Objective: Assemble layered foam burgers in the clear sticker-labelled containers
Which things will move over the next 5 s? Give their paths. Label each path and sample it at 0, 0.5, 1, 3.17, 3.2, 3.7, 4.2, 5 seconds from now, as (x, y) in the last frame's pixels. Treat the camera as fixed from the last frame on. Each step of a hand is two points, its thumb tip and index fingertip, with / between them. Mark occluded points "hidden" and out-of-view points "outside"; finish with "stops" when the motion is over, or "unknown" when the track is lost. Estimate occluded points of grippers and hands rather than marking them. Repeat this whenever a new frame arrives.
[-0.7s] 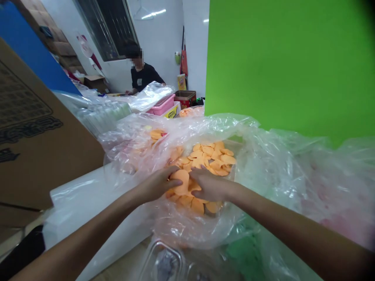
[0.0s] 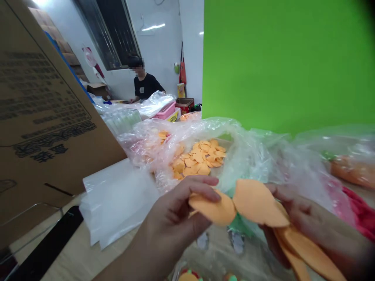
orange foam bun slice: (213, 207) outside hidden hidden hidden hidden hidden hidden

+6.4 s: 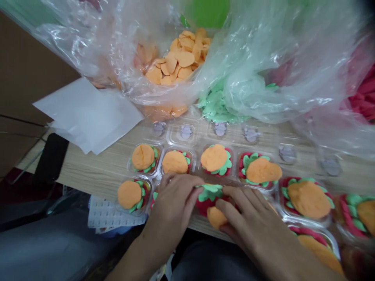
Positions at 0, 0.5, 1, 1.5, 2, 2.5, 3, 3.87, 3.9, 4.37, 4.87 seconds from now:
orange foam bun slice: (217, 216) (214, 210) (211, 204) (207, 199) (218, 210) (220, 199) stops
green foam lettuce piece: (210, 192) (220, 214) (215, 205) (199, 199) (220, 196) (211, 193) stops
orange foam bun slice: (264, 217) (264, 217) (264, 217) (264, 217) (264, 217) (266, 216) (269, 227) (272, 222) stops
left hand: (198, 189)/(205, 186) (213, 205)/(224, 210) (210, 194)/(215, 186) (190, 192)/(198, 180) (208, 209)/(214, 206) (223, 206)/(225, 199) (250, 236)/(255, 232) (254, 226)/(270, 207) (259, 220)/(274, 200) (270, 186)/(280, 173) (312, 199)/(312, 180)

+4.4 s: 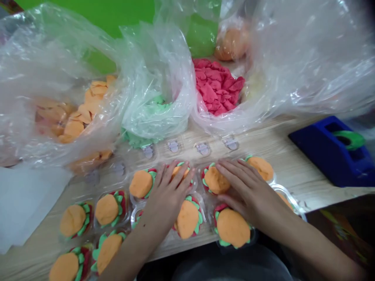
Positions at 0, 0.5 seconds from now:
left hand: (189, 186)/(194, 171) (212, 183)/(212, 166)
right hand: (220, 193)/(215, 168) (228, 191)/(226, 162)

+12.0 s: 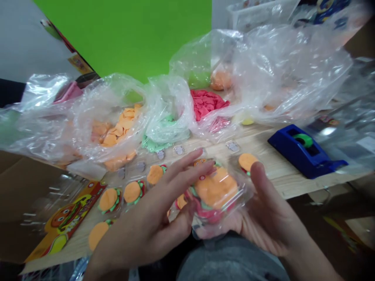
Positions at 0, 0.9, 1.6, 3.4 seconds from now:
clear sticker-labelled container with foam burger: (218, 191) (228, 211) (221, 203) (210, 198)
left hand: (191, 208)/(213, 171) (200, 251)/(215, 192) (185, 212)/(179, 210) (179, 193)/(171, 175)
right hand: (252, 162)/(205, 167) (252, 185)/(217, 166) (242, 188)/(221, 159) (246, 191)/(230, 165)

